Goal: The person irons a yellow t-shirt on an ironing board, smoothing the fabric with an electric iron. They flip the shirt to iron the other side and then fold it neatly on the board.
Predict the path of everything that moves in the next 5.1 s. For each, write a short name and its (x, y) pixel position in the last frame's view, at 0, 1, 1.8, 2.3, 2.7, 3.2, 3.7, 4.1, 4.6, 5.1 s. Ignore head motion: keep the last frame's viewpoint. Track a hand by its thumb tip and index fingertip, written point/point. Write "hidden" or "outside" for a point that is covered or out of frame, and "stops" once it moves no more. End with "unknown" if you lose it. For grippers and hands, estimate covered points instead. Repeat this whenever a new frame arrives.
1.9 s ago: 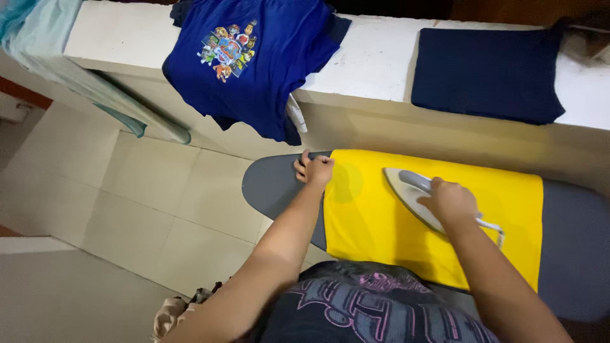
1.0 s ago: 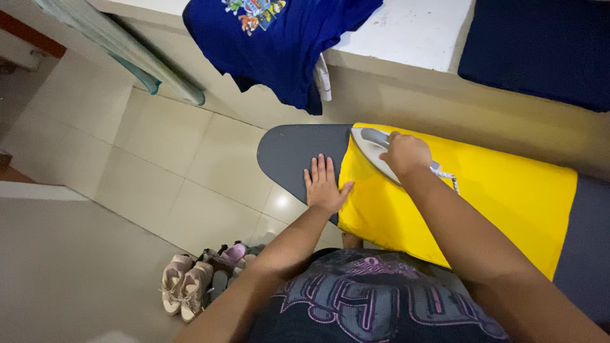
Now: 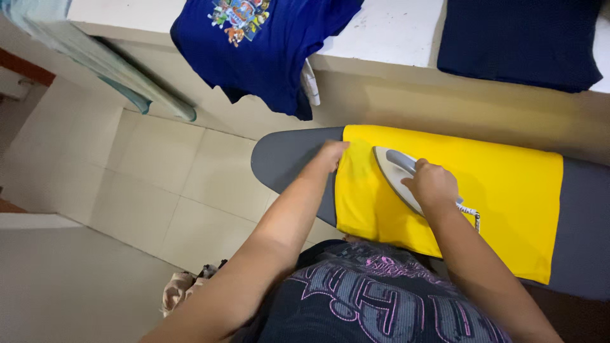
white and grey electric iron: (408, 179) (382, 171) (376, 185) (373, 187) (371, 187) (370, 196) (373, 208) (383, 209) (382, 209) (390, 210)
left hand: (352, 142)/(352, 148) (340, 145)/(332, 142) (341, 180)/(330, 175) (336, 186)/(328, 186) (345, 201)/(328, 170) (325, 190)/(320, 168) stops
right hand: (402, 183)/(418, 174) (383, 178)/(394, 165) (374, 190)/(384, 178) (373, 195)/(385, 184) (371, 194)/(383, 183) (370, 203)/(379, 190) (377, 214)/(382, 200) (385, 218)/(390, 204) (384, 216)/(392, 204) (391, 218)/(398, 205)

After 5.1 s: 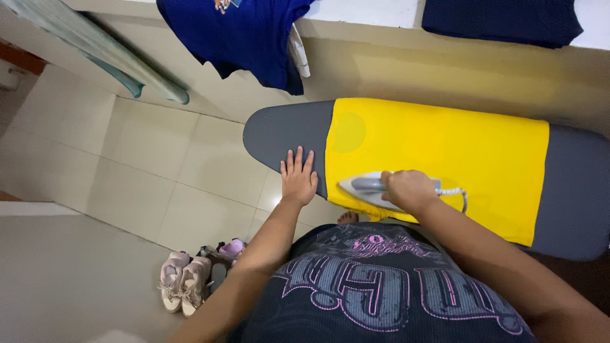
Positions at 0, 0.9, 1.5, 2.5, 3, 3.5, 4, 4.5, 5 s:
white and grey electric iron: (381, 190) (376, 191) (369, 189) (371, 183) (359, 175) (408, 183) (363, 160) (370, 168) (395, 196)
left hand: (314, 174)/(311, 152) (316, 174)/(313, 152) (316, 173)/(313, 155) (324, 185)/(312, 183) (321, 183)/(310, 181) (337, 172)/(314, 149) (339, 174)/(312, 150) (338, 175)/(313, 151) (327, 164)/(310, 149)
right hand: (382, 197)/(389, 184) (379, 198)/(385, 186) (375, 196)/(380, 183) (373, 191)/(380, 176) (360, 180)/(365, 167) (408, 191)/(421, 175) (363, 166)/(371, 152) (368, 172)/(376, 157) (395, 203)/(407, 191)

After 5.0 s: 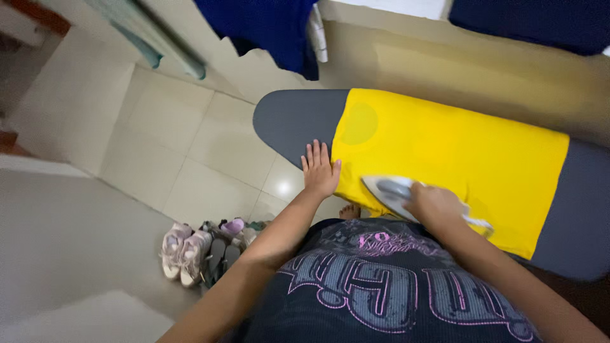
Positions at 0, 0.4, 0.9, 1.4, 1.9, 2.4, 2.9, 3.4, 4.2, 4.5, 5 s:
white and grey electric iron: (404, 199) (414, 210) (419, 213) (400, 158) (406, 150) (409, 190) (420, 184) (457, 183) (459, 185) (445, 218) (481, 186)
left hand: (339, 160)/(323, 143) (364, 169)/(360, 144) (364, 171)/(359, 145) (365, 176)/(360, 148) (366, 176)/(362, 148) (376, 164)/(368, 140) (373, 172)/(366, 147) (373, 173)/(367, 148) (374, 171)/(368, 148) (383, 172)/(376, 149) (396, 189)/(392, 161)
right hand: (404, 206)/(417, 195) (413, 218)/(426, 210) (418, 221)/(431, 215) (397, 162)/(412, 154) (403, 153)/(420, 144) (407, 197)/(421, 192) (417, 191)/(430, 185) (461, 188)/(472, 183) (462, 192)/(472, 181) (450, 224)/(452, 219) (486, 194)/(493, 183)

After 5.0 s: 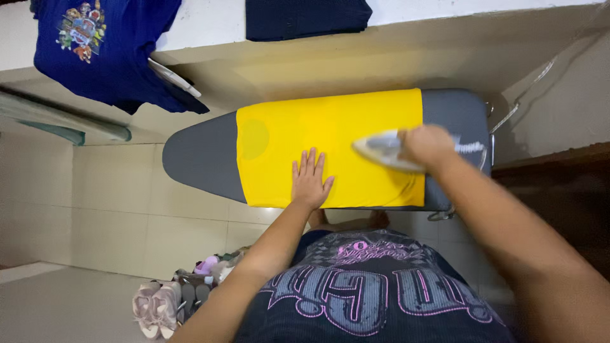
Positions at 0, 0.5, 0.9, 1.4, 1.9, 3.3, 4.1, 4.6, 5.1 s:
white and grey electric iron: (396, 151) (416, 181) (403, 178) (353, 186) (356, 183) (313, 178) (388, 191) (364, 155) (391, 130)
left hand: (331, 179)/(320, 155) (302, 179)/(290, 173) (287, 185)/(277, 181) (268, 190)/(257, 183) (266, 186)/(271, 187) (263, 199)/(238, 184) (263, 197)/(237, 186) (293, 166)/(274, 148) (296, 171)/(290, 156)
right hand: (402, 157)/(405, 144) (422, 192)/(422, 179) (410, 187)/(407, 177) (361, 189)/(358, 184) (363, 185)/(362, 177) (321, 183)/(322, 171) (391, 197)/(397, 179) (364, 157)/(371, 146) (385, 134)/(397, 119)

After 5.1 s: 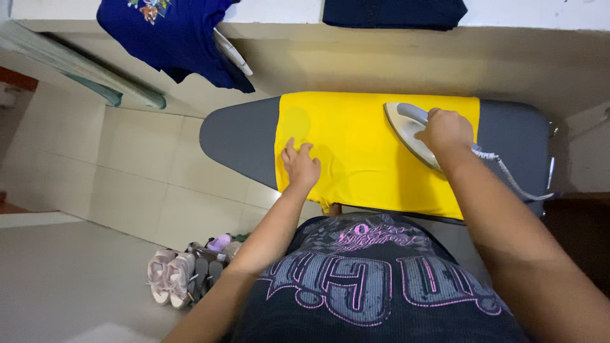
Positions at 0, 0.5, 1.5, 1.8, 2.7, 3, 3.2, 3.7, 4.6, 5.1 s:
white and grey electric iron: (419, 134) (426, 177) (336, 179) (366, 185) (409, 165) (458, 167) (484, 168) (504, 171) (493, 184) (495, 160)
left hand: (315, 162)/(311, 146) (292, 162)/(292, 155) (289, 165)/(291, 151) (287, 150)/(282, 134) (309, 145)/(303, 124) (338, 146)/(338, 126) (352, 150)/(355, 130) (379, 177)/(384, 155) (363, 175)/(365, 150) (380, 205)/(386, 192)
right hand: (413, 138)/(428, 124) (436, 188)/(441, 175) (353, 179)/(355, 171) (389, 187)/(391, 177) (404, 171)/(411, 168) (424, 178)/(434, 172) (437, 184)/(450, 179) (446, 187)/(458, 177) (450, 189)/(468, 182) (458, 146)/(497, 128)

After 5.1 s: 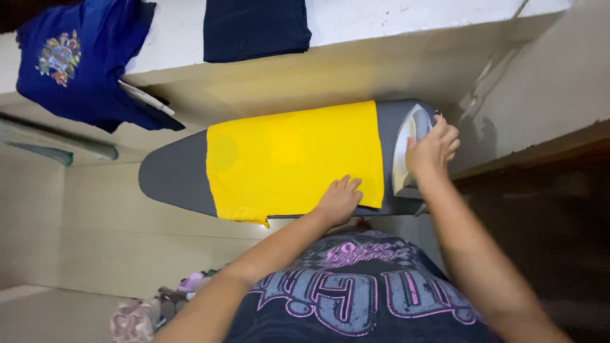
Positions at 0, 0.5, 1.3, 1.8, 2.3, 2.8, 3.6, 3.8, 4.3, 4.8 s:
white and grey electric iron: (414, 151) (442, 126) stops
yellow t-shirt: (295, 162) (292, 149) (268, 100) (290, 51) (308, 133) (305, 157) (307, 163) (304, 161) (313, 165) (314, 159)
left hand: (352, 207)/(356, 195) (330, 144)/(338, 143) (208, 123)/(231, 98) (202, 60)/(217, 44) (271, 175)/(269, 172) (267, 205)/(251, 199) (262, 175)/(257, 176) (268, 173)/(262, 173) (249, 164)/(239, 160) (247, 166)/(247, 158)
right hand: (409, 139)/(440, 118) (332, 209)/(335, 183) (391, 97)/(396, 87) (435, 18)/(424, 3) (399, 166)/(392, 161) (395, 196)/(393, 197) (388, 158)/(396, 157) (369, 144)/(375, 139) (411, 125)/(404, 133) (402, 118)/(389, 128)

